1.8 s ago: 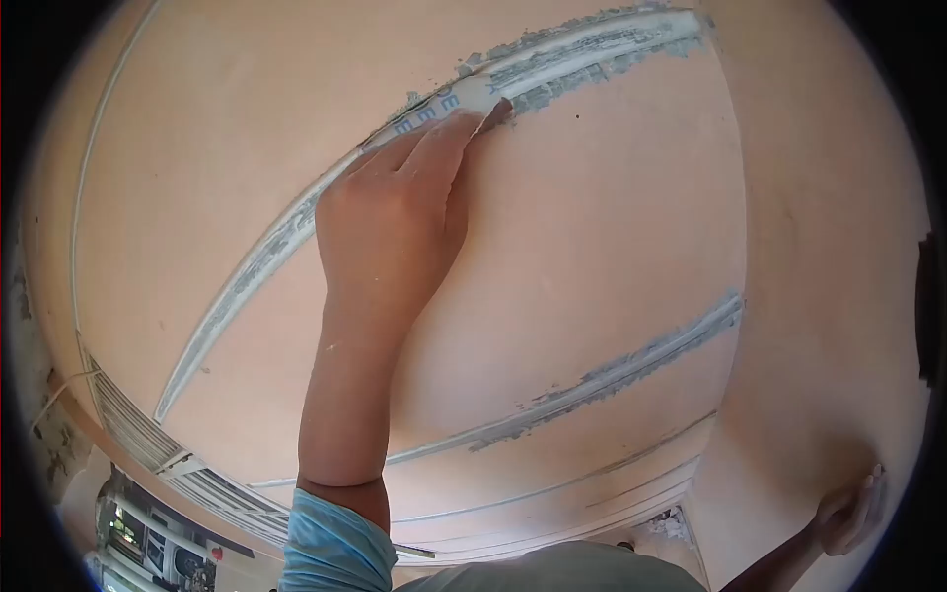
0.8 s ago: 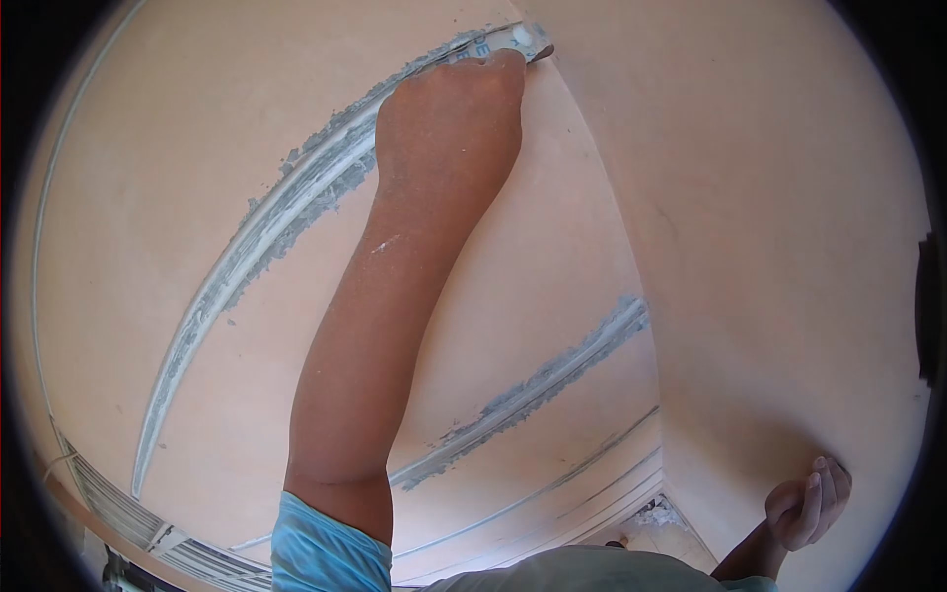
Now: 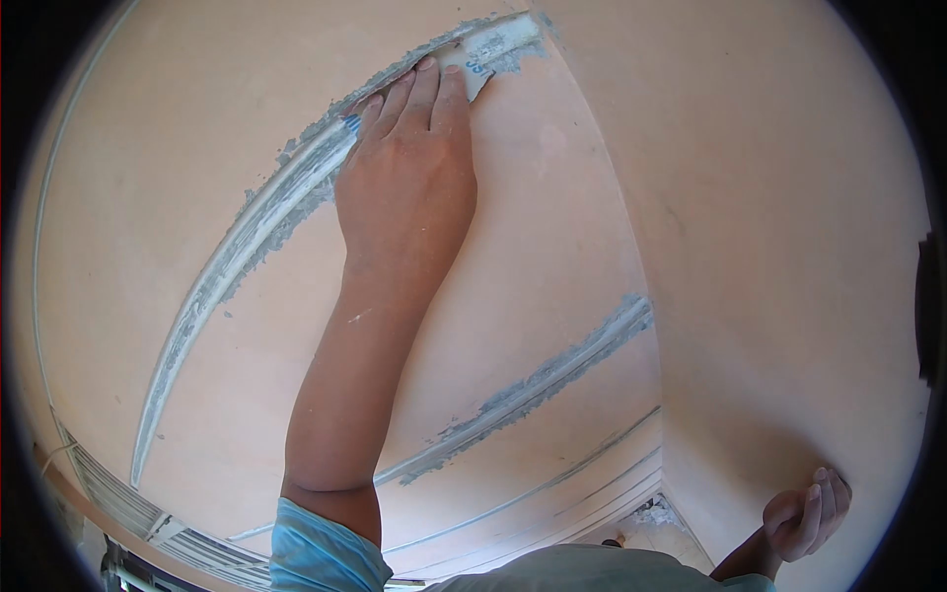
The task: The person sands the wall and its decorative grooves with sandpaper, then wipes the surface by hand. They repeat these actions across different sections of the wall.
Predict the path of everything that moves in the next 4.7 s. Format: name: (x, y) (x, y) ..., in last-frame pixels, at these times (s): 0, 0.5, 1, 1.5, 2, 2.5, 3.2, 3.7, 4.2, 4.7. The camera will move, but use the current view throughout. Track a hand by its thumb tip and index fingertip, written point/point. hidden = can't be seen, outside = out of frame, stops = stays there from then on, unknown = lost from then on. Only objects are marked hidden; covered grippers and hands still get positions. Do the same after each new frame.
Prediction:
brown sandpaper sheet with printed backing: (429, 81) (314, 162) (303, 176) (181, 437) (275, 540) (318, 524) (270, 520) (243, 531) (262, 529) (326, 512)
left hand: (436, 119)/(444, 79) (308, 211)/(321, 172) (322, 203)/(332, 164) (191, 456)/(184, 433) (270, 552)/(269, 542) (326, 531)/(322, 528) (276, 529)/(273, 524) (255, 536)/(251, 530) (271, 534)/(267, 527) (325, 523)/(328, 519)
right hand: (814, 499)/(820, 487) (796, 503)/(819, 491) (808, 484)/(810, 476) (781, 506)/(800, 481) (795, 437)/(809, 409) (500, 471)/(496, 470) (424, 473)/(415, 441) (434, 470)/(438, 434) (427, 484)/(439, 443) (393, 535)/(382, 490)

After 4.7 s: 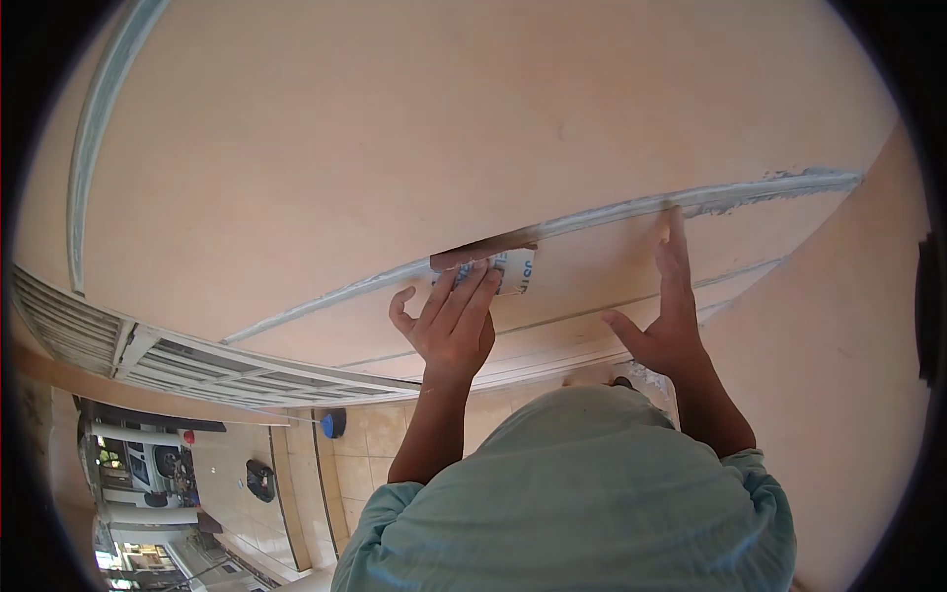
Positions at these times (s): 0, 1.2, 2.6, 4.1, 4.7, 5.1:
brown sandpaper sheet with printed backing: (485, 263) (797, 193) (843, 184) (845, 183) (838, 185) (860, 180)
left hand: (474, 285)/(488, 276) (588, 232)/(584, 212) (586, 215)/(571, 196) (585, 213)/(574, 199) (583, 223)/(572, 210) (588, 234)/(588, 236)
right hand: (611, 307)/(660, 226) (790, 207)/(806, 192) (804, 192)/(842, 181) (809, 205)/(846, 186) (830, 210)/(843, 185) (871, 198)/(866, 182)

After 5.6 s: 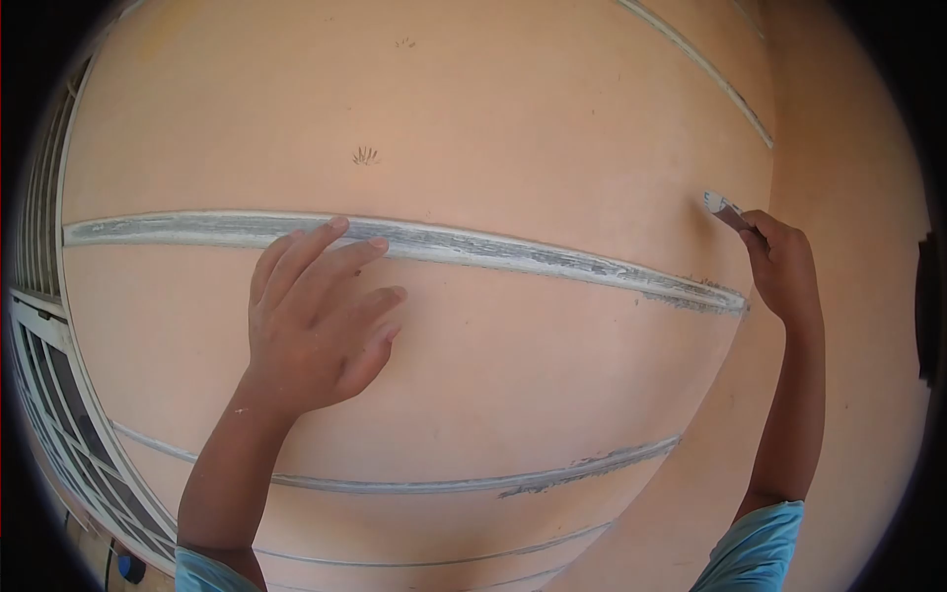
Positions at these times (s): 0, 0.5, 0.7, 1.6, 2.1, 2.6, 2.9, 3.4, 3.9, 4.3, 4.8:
brown sandpaper sheet with printed backing: (728, 213) (687, 70) (666, 27) (676, 30) (700, 57) (720, 83) (714, 77) (703, 64) (691, 52) (647, 31) outside
left hand: (378, 326)/(385, 304) (363, 284)/(363, 252) (363, 283)/(360, 250) (362, 284)/(340, 244) (403, 313)/(360, 221) (392, 313)/(347, 219) (384, 317)/(344, 220) (385, 310)/(346, 220) (390, 292)/(347, 208) (388, 189)/(378, 126) (446, 91)/(417, 15)
right hand: (747, 233)/(744, 225) (659, 29)/(658, 14) (685, 45)/(682, 35) (640, 33)/(664, 45) (685, 56)/(707, 65) (695, 64)/(709, 60) (664, 45)/(682, 36) (660, 37)/(687, 38) (657, 41)/(686, 41) (629, 23)/(661, 27) outside

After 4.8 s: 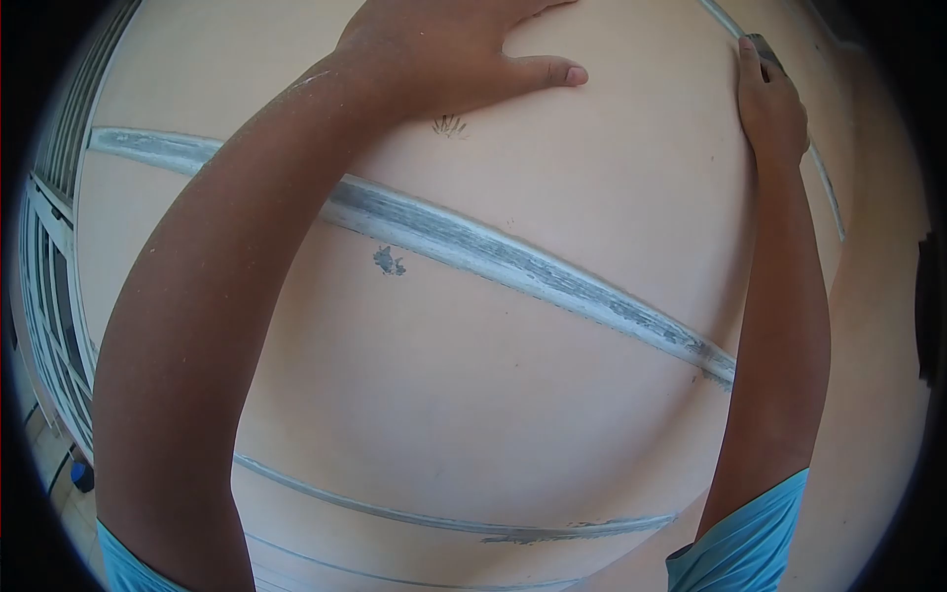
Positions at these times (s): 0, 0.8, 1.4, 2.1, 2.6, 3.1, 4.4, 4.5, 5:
brown sandpaper sheet with printed backing: (762, 53) (787, 95) (801, 124) (747, 45) (784, 92) (808, 130) hidden hidden outside
left hand: (578, 77)/outside (578, 77)/outside (570, 80)/outside (572, 76)/outside (567, 69)/outside (533, 66)/outside (546, 55)/outside (552, 58)/outside unknown
right hand: (737, 42)/(757, 56) outside (780, 110)/(792, 119) (712, 26)/(750, 47) outside (794, 125)/(795, 125) outside outside outside

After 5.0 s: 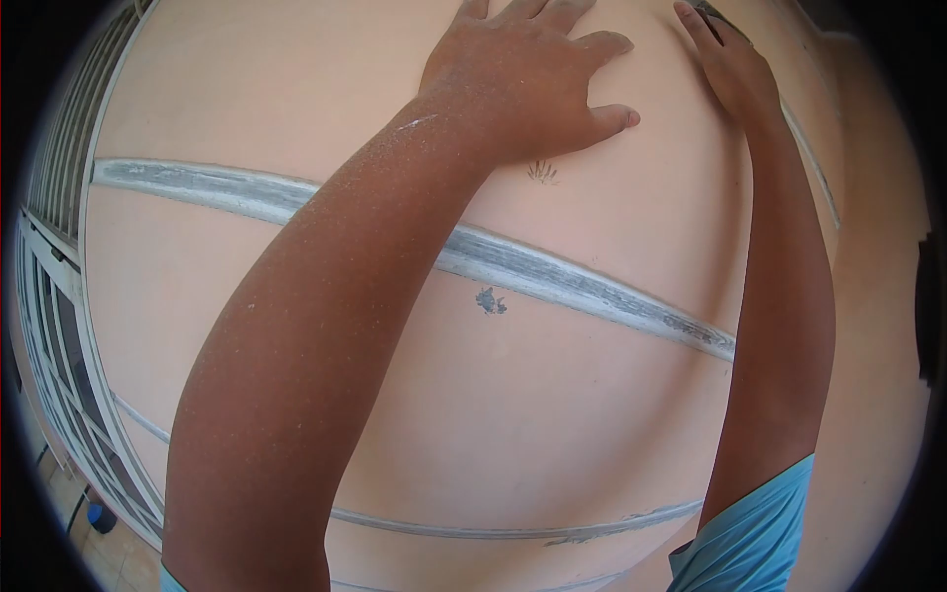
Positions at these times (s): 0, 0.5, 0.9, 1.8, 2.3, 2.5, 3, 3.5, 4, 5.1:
brown sandpaper sheet with printed backing: (715, 16) (767, 73) (791, 114) (798, 130) (793, 150) (812, 148) hidden hidden hidden hidden
right hand: (686, 12)/(708, 17) (751, 73)/(757, 78) (793, 128)/(791, 131) (789, 132)/(791, 127) (778, 127)/(789, 128) (802, 141)/(804, 143) outside (744, 64)/(739, 59) (809, 164)/(807, 161) (784, 141)/(798, 136)

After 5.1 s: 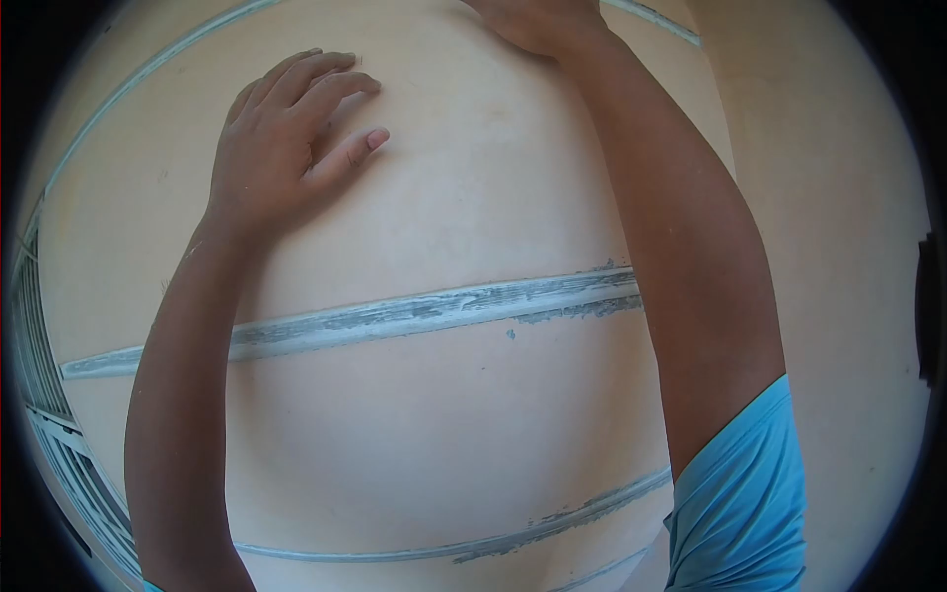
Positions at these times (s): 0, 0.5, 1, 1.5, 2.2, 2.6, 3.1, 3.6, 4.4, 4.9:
brown sandpaper sheet with printed backing: hidden hidden (600, 2) outside outside (631, 219) (621, 543) outside outside (623, 584)
left hand: (361, 132)/(360, 86) (365, 115)/(364, 64) (375, 99)/(371, 50) (368, 103)/(361, 58) (371, 95)/(359, 60) (388, 99)/(375, 58) (510, 555)/(510, 532) outside outside (618, 583)/(611, 583)
right hand: outside outside outside (558, 4)/(587, 12) outside/(552, 12) (637, 239)/(627, 226) (642, 542)/(632, 538) outside outside outside/(638, 590)

